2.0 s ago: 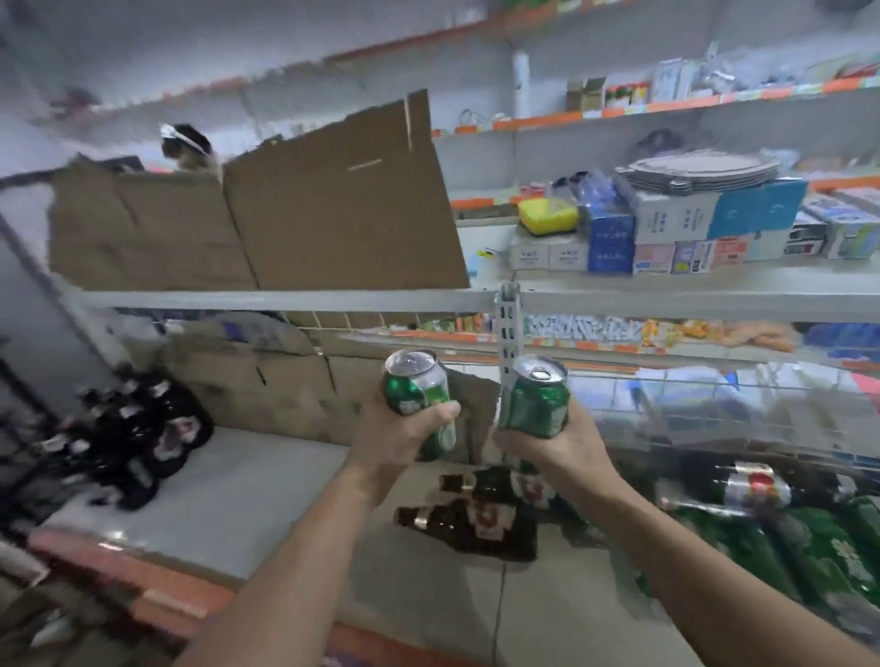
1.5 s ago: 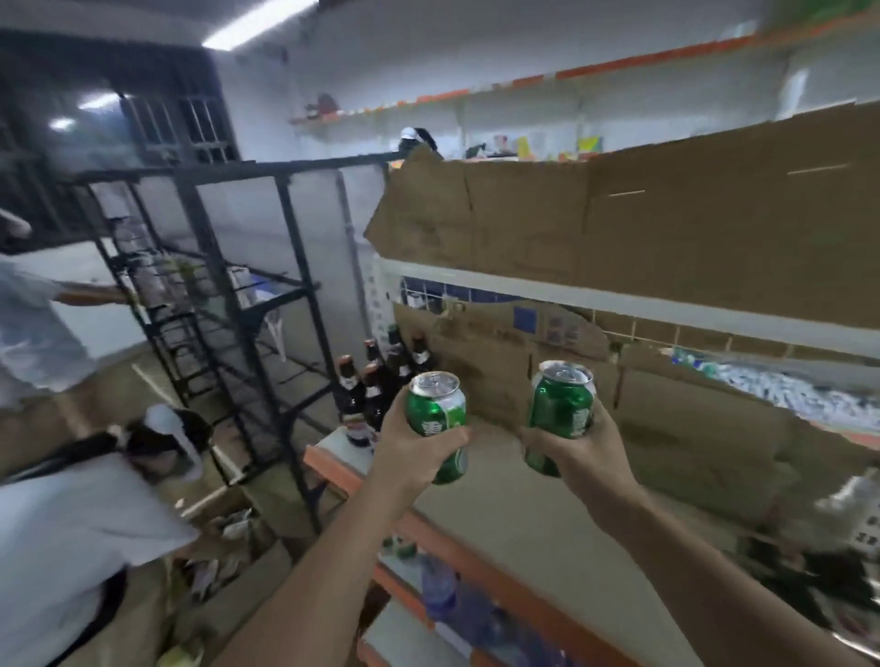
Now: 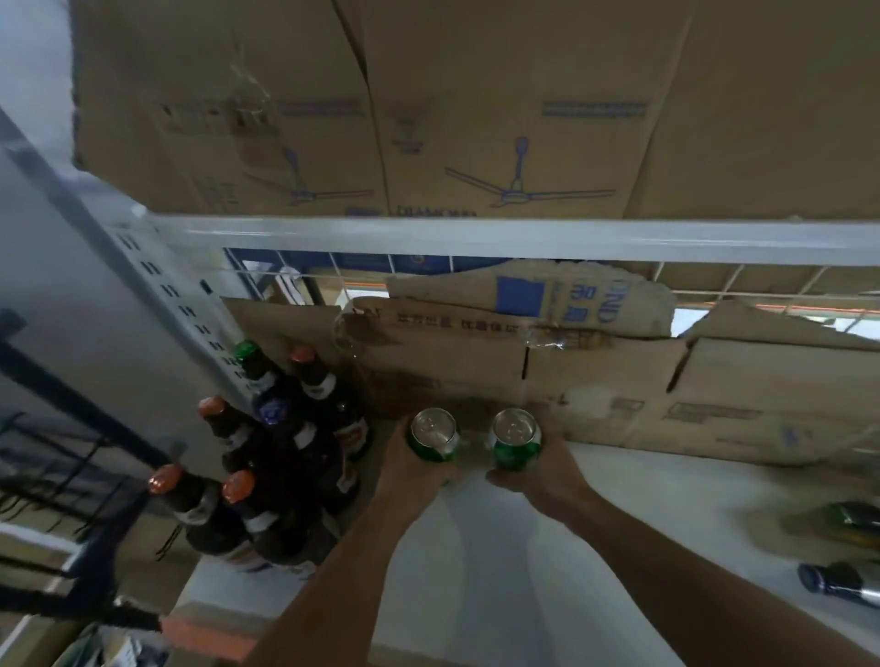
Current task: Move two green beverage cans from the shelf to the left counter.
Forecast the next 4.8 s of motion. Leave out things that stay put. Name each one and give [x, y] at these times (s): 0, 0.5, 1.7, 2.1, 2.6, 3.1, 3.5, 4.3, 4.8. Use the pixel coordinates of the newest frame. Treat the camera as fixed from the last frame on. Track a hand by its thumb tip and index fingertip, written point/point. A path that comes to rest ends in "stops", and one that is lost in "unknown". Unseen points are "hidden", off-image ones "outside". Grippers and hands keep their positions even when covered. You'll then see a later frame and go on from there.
green beverage can: [514, 439] [487, 440] [483, 433] stops
left hand: [465, 471]/[436, 422] [466, 465]/[433, 411] [456, 459]/[433, 423] [445, 453]/[427, 431] outside outside outside outside outside
right hand: [485, 485]/[504, 434] [467, 487]/[488, 424] [460, 476]/[491, 427] [511, 484]/[550, 426] outside unknown

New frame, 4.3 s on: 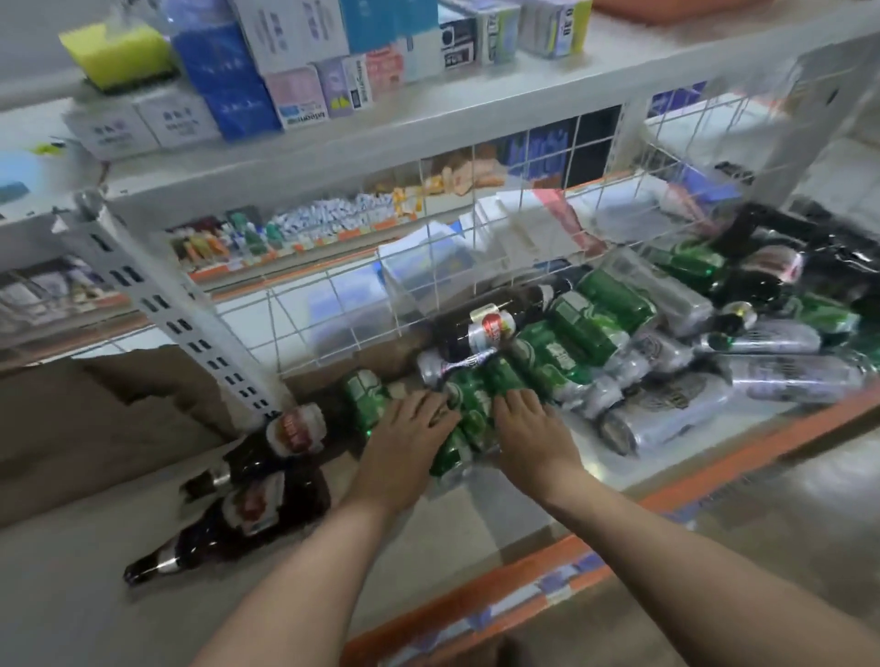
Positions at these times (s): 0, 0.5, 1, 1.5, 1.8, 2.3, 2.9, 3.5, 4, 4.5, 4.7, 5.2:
green beverage can: [448, 448] [429, 430] [403, 431] [300, 424] [77, 511] outside outside outside outside outside outside outside
green beverage can: [472, 402] [458, 402] [460, 423] [419, 387] [261, 427] outside outside outside outside outside outside outside
left hand: [423, 451]/[453, 418] [459, 453]/[434, 419] [443, 453]/[410, 416] [341, 433]/[288, 399] [105, 504]/[97, 471] outside outside outside outside outside outside outside
right hand: [478, 452]/[496, 398] [493, 485]/[479, 423] [446, 457]/[460, 411] [386, 405]/[399, 341] [206, 456]/[242, 375] outside outside outside outside outside outside outside

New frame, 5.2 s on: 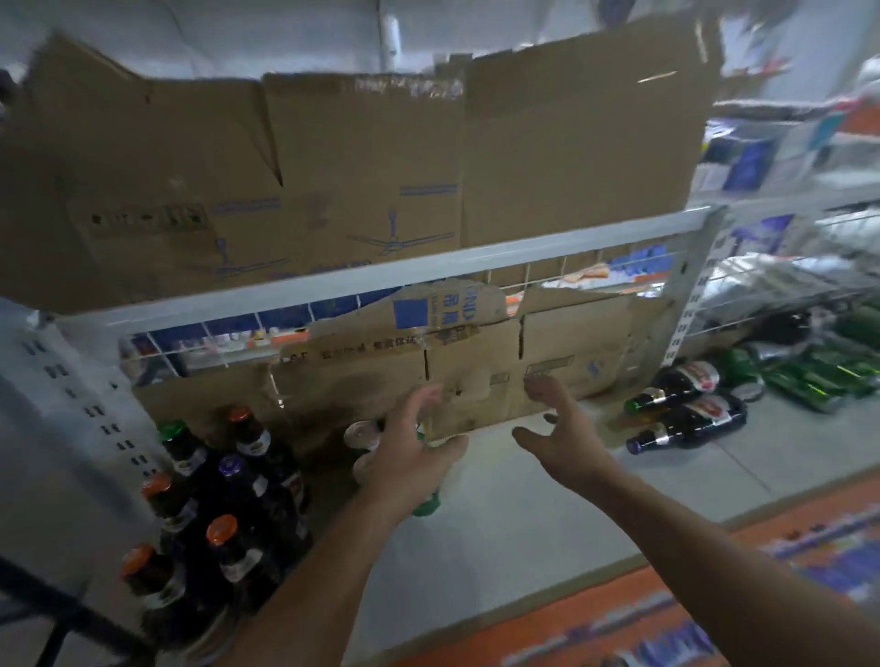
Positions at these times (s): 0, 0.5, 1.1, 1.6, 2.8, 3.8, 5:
green beverage can: [738, 371] [738, 371] [738, 371] [747, 366] [772, 390] [717, 430] [444, 615]
green beverage can: hidden [813, 384] [813, 384] [819, 375] [829, 380] [796, 376] [524, 517]
left hand: [468, 436]/[451, 386] outside/[873, 414] [868, 395]/[827, 369] [804, 374]/[771, 358] [837, 391]/[793, 366] [787, 422]/[735, 417] [507, 576]/[428, 576]
right hand: [517, 433]/[526, 385] outside outside [839, 394]/[851, 368] [843, 401]/[834, 368] [817, 415]/[793, 383] [524, 570]/[498, 509]

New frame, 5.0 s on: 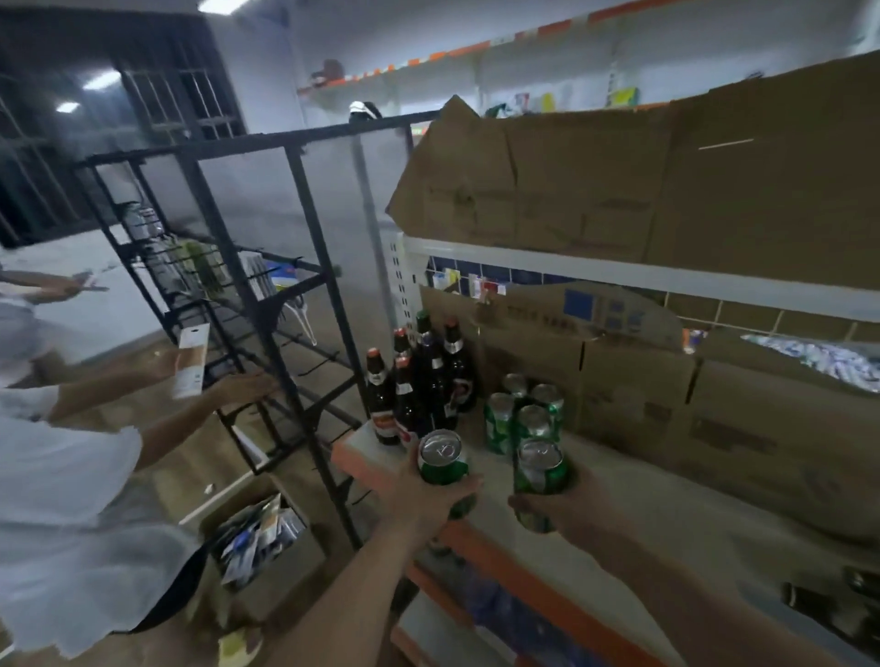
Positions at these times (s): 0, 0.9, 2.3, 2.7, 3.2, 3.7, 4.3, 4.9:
green beverage can: [444, 469] [474, 431] [482, 441] stops
green beverage can: [540, 480] [522, 462] stops
left hand: [485, 481]/[449, 442] [487, 457]/[486, 421] [503, 420]/[512, 377] outside unknown
right hand: [509, 502]/[528, 462] [491, 473]/[516, 461] [549, 461]/[616, 442] outside unknown

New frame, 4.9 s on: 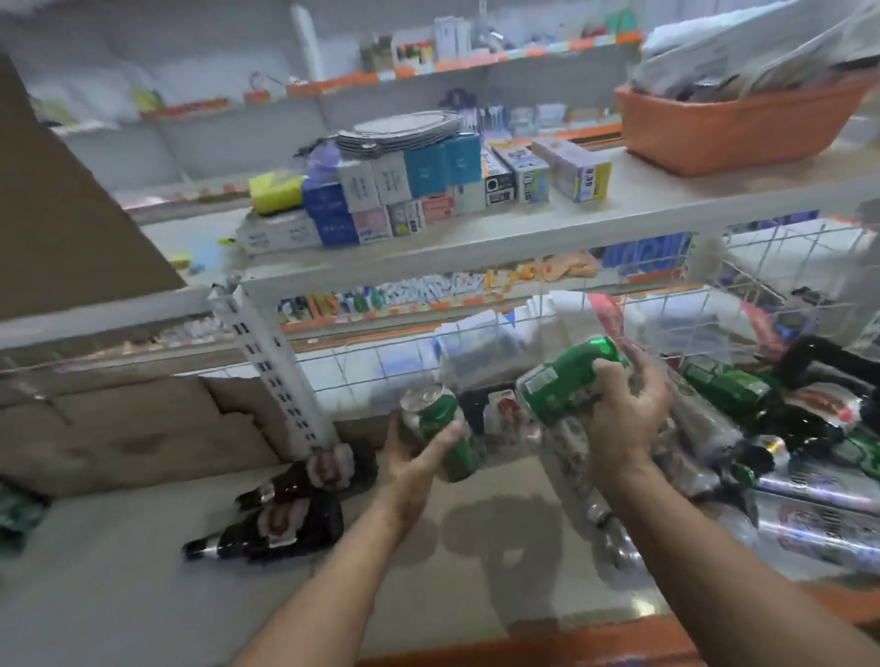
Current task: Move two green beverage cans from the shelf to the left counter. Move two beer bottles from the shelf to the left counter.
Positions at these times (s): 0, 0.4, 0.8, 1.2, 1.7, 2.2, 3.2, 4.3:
green beverage can: [440, 432] outside outside outside outside outside outside outside
green beverage can: [571, 380] [168, 595] outside outside outside outside stops
left hand: [470, 430]/[447, 406] outside outside outside outside outside outside [196, 626]/[220, 560]
right hand: [599, 364]/[614, 343] [35, 623]/[97, 563] outside outside outside outside outside outside/[321, 598]

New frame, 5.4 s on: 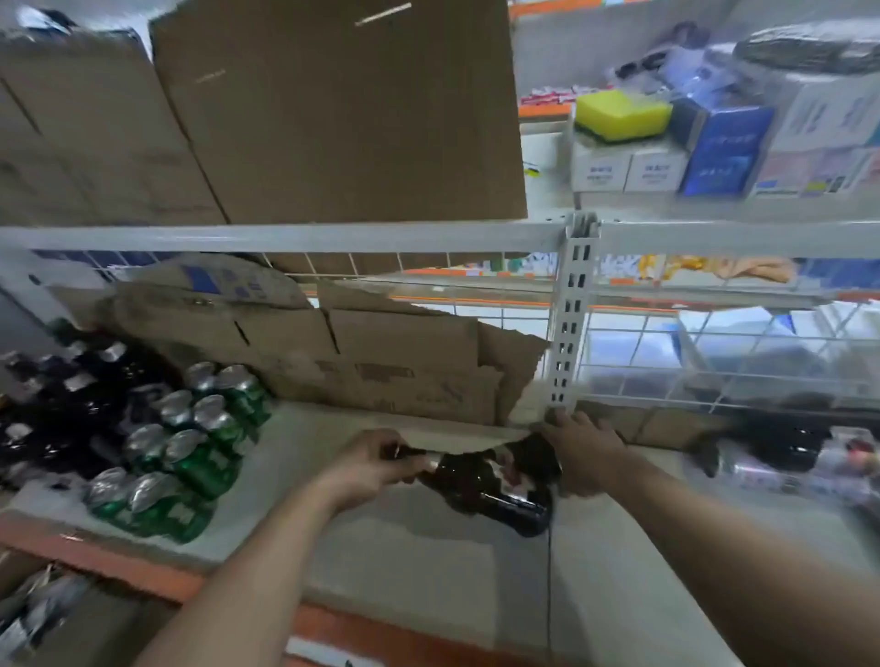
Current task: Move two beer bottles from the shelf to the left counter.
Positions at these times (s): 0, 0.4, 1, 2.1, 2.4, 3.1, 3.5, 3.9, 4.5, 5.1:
brown beer bottle with purple cap: [484, 485] [383, 445] [319, 417] [289, 447] [244, 395] [287, 382] [305, 382] [297, 381] [291, 390] [291, 390]
brown beer bottle with green cap: [533, 455] [483, 442] [398, 409] [381, 444] [363, 414] [348, 393] [346, 395] [345, 392] [336, 396] [336, 396]
left hand: [432, 458]/[412, 466] [383, 405]/[358, 417] [336, 416]/[330, 393] [319, 475]/[307, 430] [277, 421]/[259, 391] [299, 419]/[294, 379] [318, 417]/[308, 381] [308, 407]/[314, 381] [288, 428]/[275, 387] [511, 527]/[505, 471]
right hand: [549, 482]/[530, 425] [490, 471]/[491, 422] [353, 430]/[387, 389] [346, 479]/[372, 432] [332, 447]/[351, 407] [318, 419]/[333, 382] [310, 418]/[330, 394] [306, 413]/[339, 390] [314, 419]/[328, 376] [623, 588]/[693, 559]

